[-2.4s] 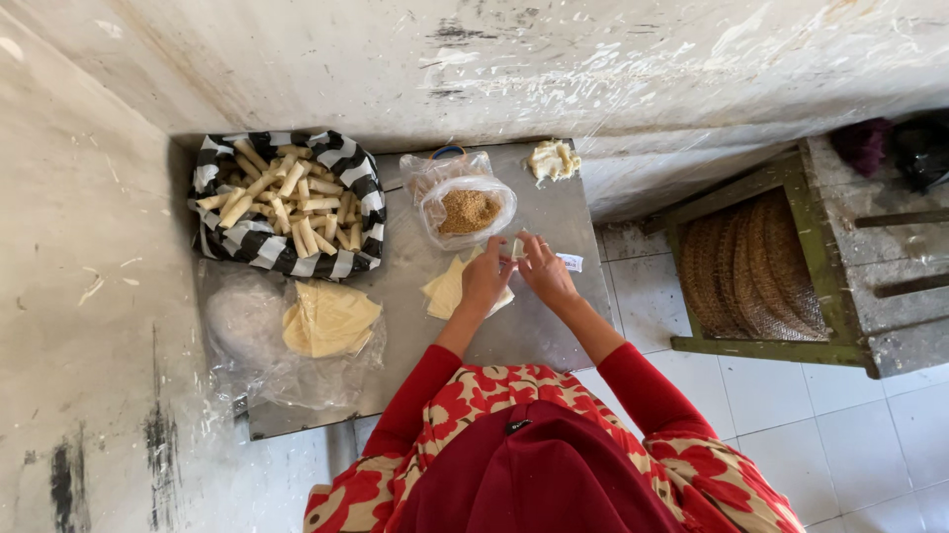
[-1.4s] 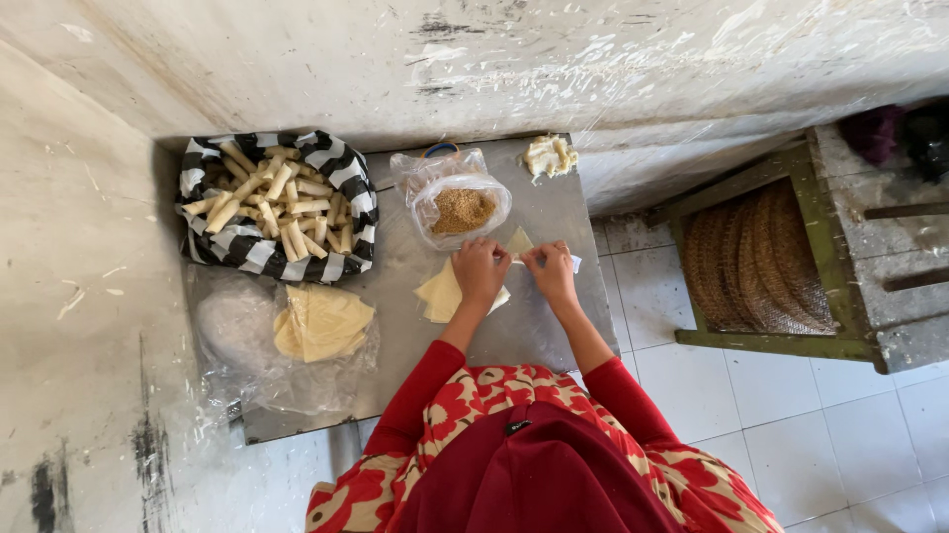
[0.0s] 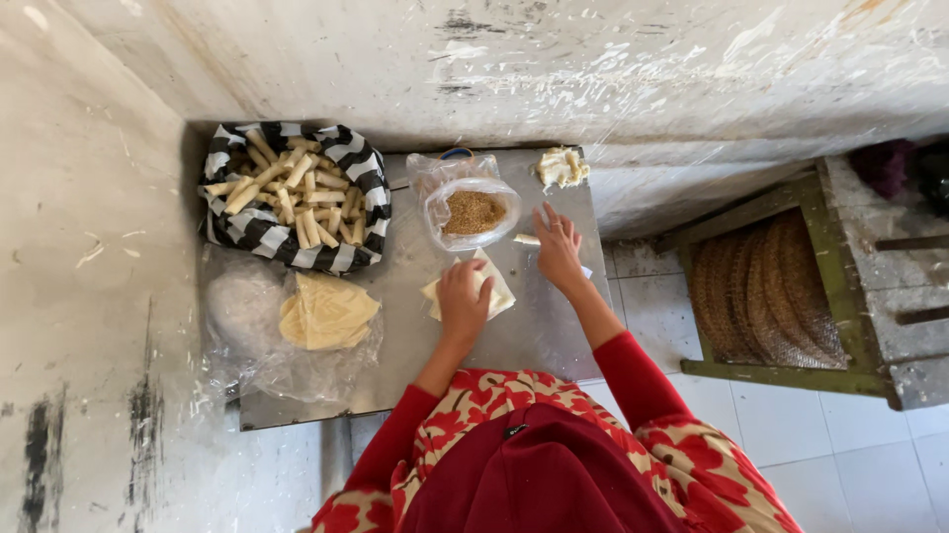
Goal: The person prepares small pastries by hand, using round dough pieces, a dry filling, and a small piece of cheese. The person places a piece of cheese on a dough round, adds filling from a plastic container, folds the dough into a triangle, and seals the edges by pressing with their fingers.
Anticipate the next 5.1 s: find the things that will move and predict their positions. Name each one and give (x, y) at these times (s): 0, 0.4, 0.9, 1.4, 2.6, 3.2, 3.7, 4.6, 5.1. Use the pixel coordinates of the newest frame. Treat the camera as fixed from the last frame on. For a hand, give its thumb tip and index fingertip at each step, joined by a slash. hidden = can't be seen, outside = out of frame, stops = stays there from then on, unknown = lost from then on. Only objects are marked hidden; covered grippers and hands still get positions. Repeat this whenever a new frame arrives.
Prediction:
pale dough wrapper (pastry roll): (526, 240) (504, 253) (291, 215) stops
pale dough wrapper (pastry roll): hidden (464, 298) (452, 293) (466, 286) (540, 238) (581, 289) (546, 254) stops
left hand: (491, 279)/(480, 262) (439, 312)/(427, 298) (434, 321)/(430, 303) (441, 317)/(432, 302) (525, 250)/(520, 247) (561, 281)/(577, 275) (529, 253)/(517, 231) (528, 259)/(521, 243) (527, 259)/(521, 244)
right hand: (548, 251)/(537, 211) (502, 256)/(511, 236) (450, 316)/(447, 306) (477, 295)/(472, 290) (553, 252)/(558, 233) (600, 284)/(606, 293) (558, 264)/(562, 252) (596, 202)/(575, 181) (586, 210)/(567, 180)

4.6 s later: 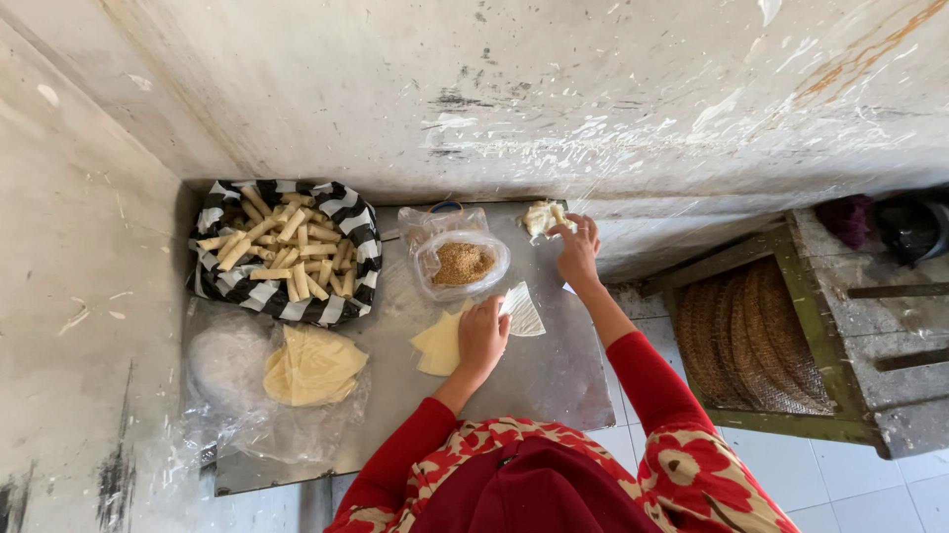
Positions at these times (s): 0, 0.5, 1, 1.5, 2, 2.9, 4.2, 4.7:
right hand: (572, 256)/(550, 237) (562, 265)/(543, 237) (570, 246)/(544, 210) (549, 294)/(538, 277) (548, 324)/(522, 295) (562, 275)/(526, 246) (554, 303)/(529, 287) (553, 325)/(525, 296)

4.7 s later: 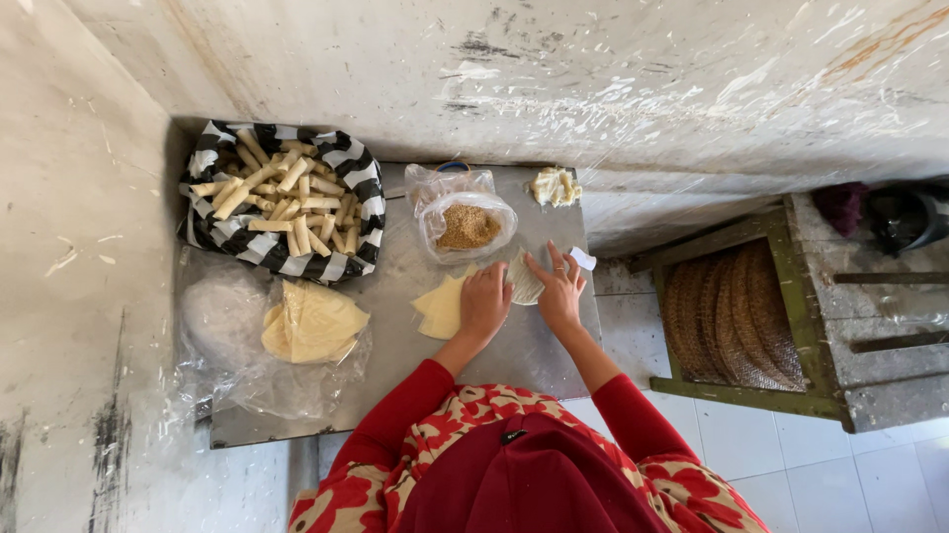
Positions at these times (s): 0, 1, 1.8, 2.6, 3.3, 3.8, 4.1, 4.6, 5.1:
small white plastic scoop: (583, 259) (583, 259) (583, 259) (583, 259) (582, 256) (573, 225) (505, 211) (492, 226) (489, 224)
right hand: (551, 290)/(526, 259) (545, 293)/(525, 258) (549, 292)/(514, 263) (542, 303)/(521, 270) (578, 263)/(584, 249) (572, 225)/(574, 220) (516, 209)/(514, 202) (501, 220)/(498, 217) (501, 221)/(498, 218)

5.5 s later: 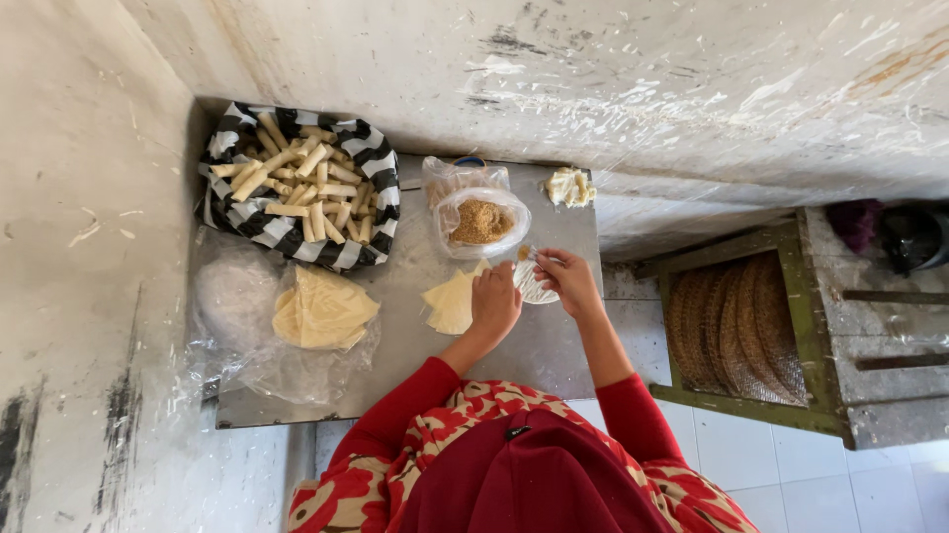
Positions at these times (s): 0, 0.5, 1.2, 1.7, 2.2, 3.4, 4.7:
small white plastic scoop: (528, 255) (539, 286) (569, 272) stops
left hand: (516, 289)/(512, 267) (514, 293)/(513, 268) (524, 302)/(523, 273) (517, 302)/(523, 291) (517, 286)/(516, 284) (523, 281)/(524, 281) (527, 266)/(523, 260)
right hand: (542, 258)/(538, 254) (552, 288)/(547, 283) (579, 278)/(598, 264) (542, 298)/(553, 286) (530, 292)/(536, 276) (544, 287)/(545, 282) (543, 273)/(543, 266)

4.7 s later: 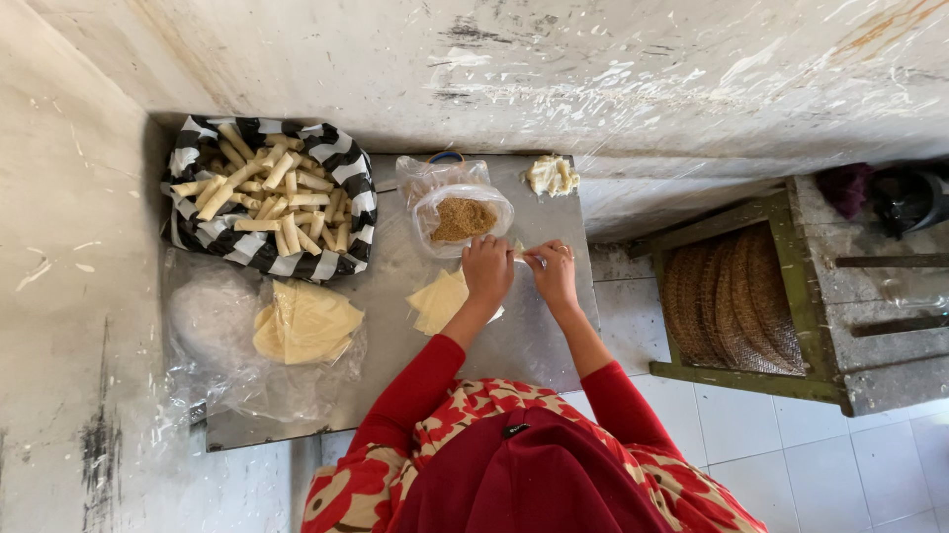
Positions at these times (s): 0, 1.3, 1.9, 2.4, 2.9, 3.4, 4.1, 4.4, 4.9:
pale dough wrapper (pastry roll): hidden (463, 291) (452, 290) (496, 269) (526, 268) (529, 266) (527, 273) stops
left hand: (511, 252)/(506, 246) (452, 254)/(448, 250) (252, 194)/(205, 182) (482, 283)/(476, 277) (513, 262)/(506, 258) (512, 268)/(508, 253) (508, 273)/(500, 254) stops
right hand: (528, 258)/(528, 250) (486, 279)/(486, 265) (461, 302)/(460, 298) (520, 272)/(508, 255) (544, 266)/(544, 262) (571, 195)/(555, 156) (555, 265)/(529, 244) (548, 274)/(528, 248) (548, 276)/(524, 243)

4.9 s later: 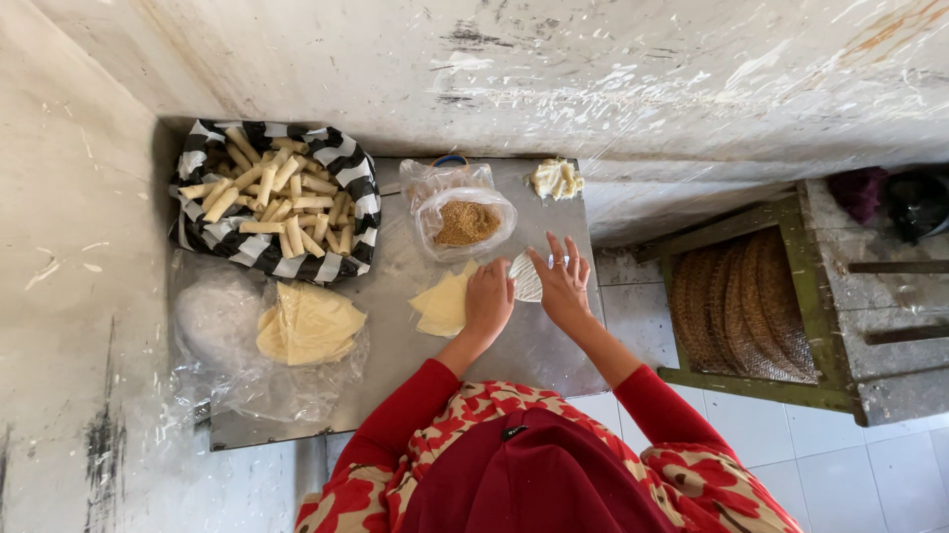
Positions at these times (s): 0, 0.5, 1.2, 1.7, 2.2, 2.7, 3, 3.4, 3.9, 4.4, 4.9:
small white plastic scoop: (558, 262) (558, 262) (558, 262) (558, 262) (558, 266) (496, 224) (493, 223) (495, 220) (520, 253) (542, 282) (549, 276)
right hand: (554, 284)/(531, 251) (559, 287)/(533, 256) (559, 291)/(533, 260) (545, 309)/(523, 286) (564, 264)/(569, 258) (500, 221)/(502, 218) (498, 216)/(498, 213) (500, 219)/(498, 215) (533, 259)/(530, 254) (549, 281)/(549, 277) (560, 281)/(552, 265)

